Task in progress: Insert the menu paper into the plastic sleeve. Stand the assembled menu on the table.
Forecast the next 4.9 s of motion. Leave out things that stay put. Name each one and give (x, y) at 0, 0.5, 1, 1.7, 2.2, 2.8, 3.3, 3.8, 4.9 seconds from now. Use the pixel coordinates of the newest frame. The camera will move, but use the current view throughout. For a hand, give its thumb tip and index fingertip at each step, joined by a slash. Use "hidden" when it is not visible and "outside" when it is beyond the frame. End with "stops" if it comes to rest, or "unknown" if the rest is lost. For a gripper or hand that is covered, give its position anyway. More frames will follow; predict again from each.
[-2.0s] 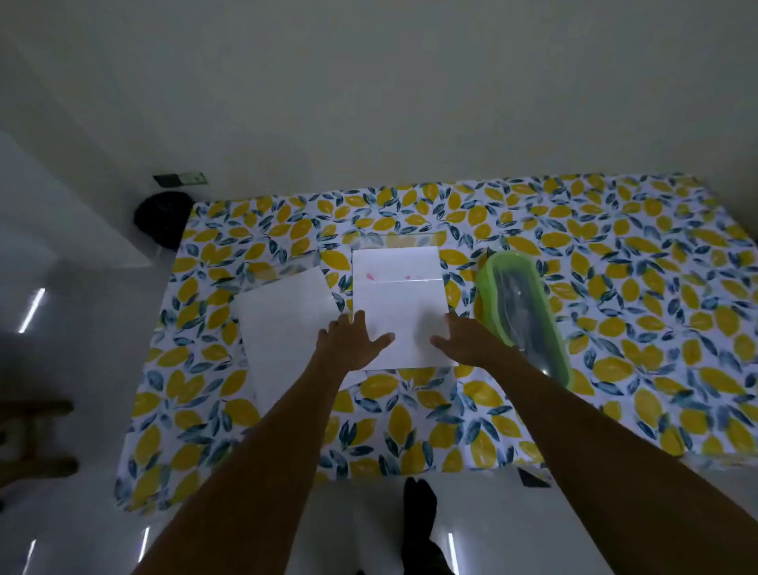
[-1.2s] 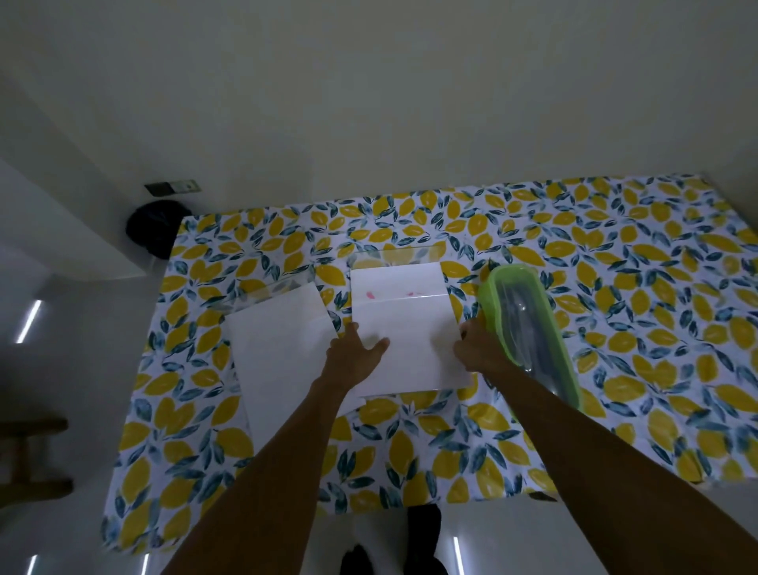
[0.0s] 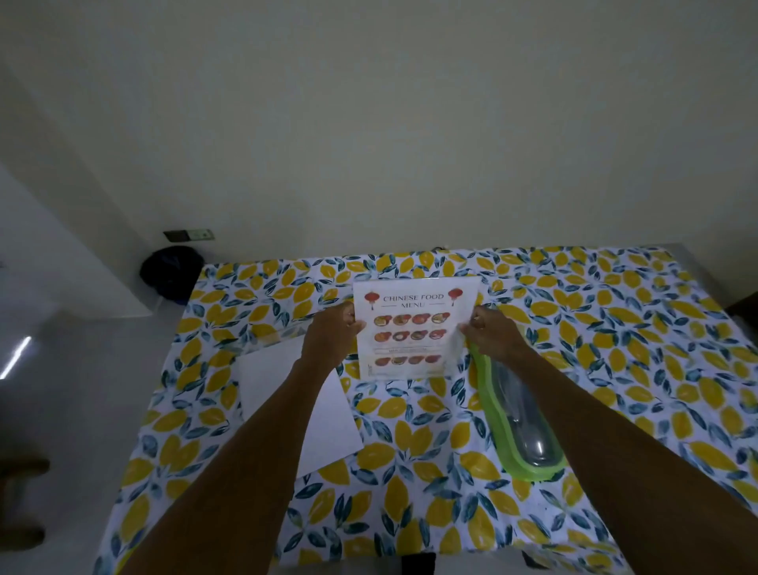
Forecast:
Thai food menu in clear stand: (296, 403) (296, 403) (296, 403) (296, 403) (289, 407) (267, 410) (256, 378) (264, 359) (259, 354)
left hand: (362, 324)/(353, 327) (364, 333)/(361, 318) (339, 364)/(314, 332) (276, 465)/(254, 449) (245, 458)/(234, 442) (194, 449)/(193, 436) (184, 359)/(175, 377) (200, 338)/(199, 338) (294, 390)/(279, 369)
right hand: (461, 324)/(467, 329) (458, 340)/(460, 334) (429, 369)/(447, 355) (352, 436)/(359, 430) (347, 429)/(341, 425) (332, 409)/(328, 395) (310, 340)/(318, 345) (317, 330)/(322, 332) (356, 377)/(374, 344)

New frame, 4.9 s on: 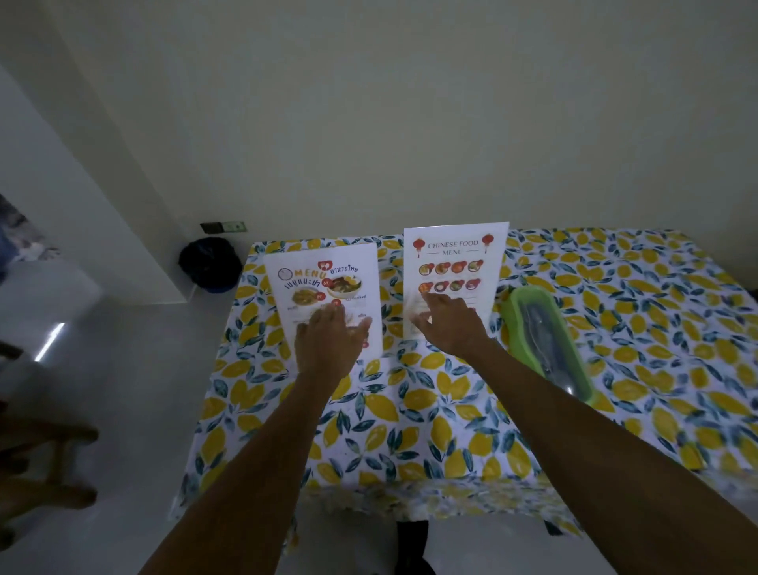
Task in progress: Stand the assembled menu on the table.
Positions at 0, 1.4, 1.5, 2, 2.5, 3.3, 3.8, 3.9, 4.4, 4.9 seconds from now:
Chinese food menu in clear stand: (451, 285) (451, 275) (457, 264) (539, 210) (658, 213) (666, 209) (652, 212) (651, 212) (650, 213) (650, 227)
left hand: (365, 321)/(345, 312) (423, 262)/(408, 246) (431, 252)/(417, 235) (515, 190)/(506, 176) (652, 191)/(639, 179) (674, 189)/(662, 179) (667, 195)/(653, 185) (665, 197)/(650, 186) (669, 198)/(643, 185) (685, 189)/(647, 172)
right hand: (414, 315)/(426, 292) (500, 261)/(504, 258) (508, 250)/(511, 247) (602, 200)/(610, 198) (734, 198)/(743, 197) (735, 194)/(740, 190) (725, 196)/(726, 196) (719, 199)/(723, 195) (722, 204)/(742, 205) (712, 186)/(725, 177)

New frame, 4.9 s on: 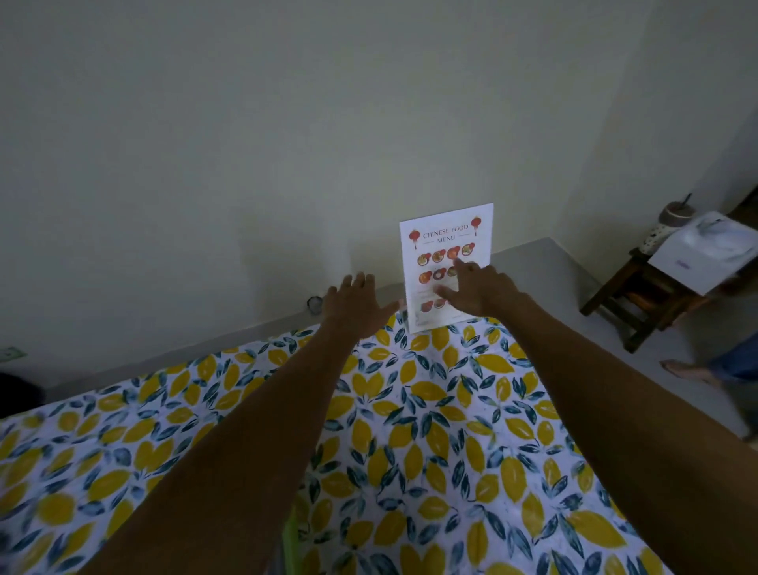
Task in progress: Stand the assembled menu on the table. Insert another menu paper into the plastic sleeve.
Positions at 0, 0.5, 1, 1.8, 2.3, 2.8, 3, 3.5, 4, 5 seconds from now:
left hand: (401, 298)/(368, 271) (195, 394)/(168, 353) outside outside outside outside outside outside outside outside
right hand: (433, 286)/(458, 260) (212, 372)/(266, 316) outside outside outside outside outside outside outside outside

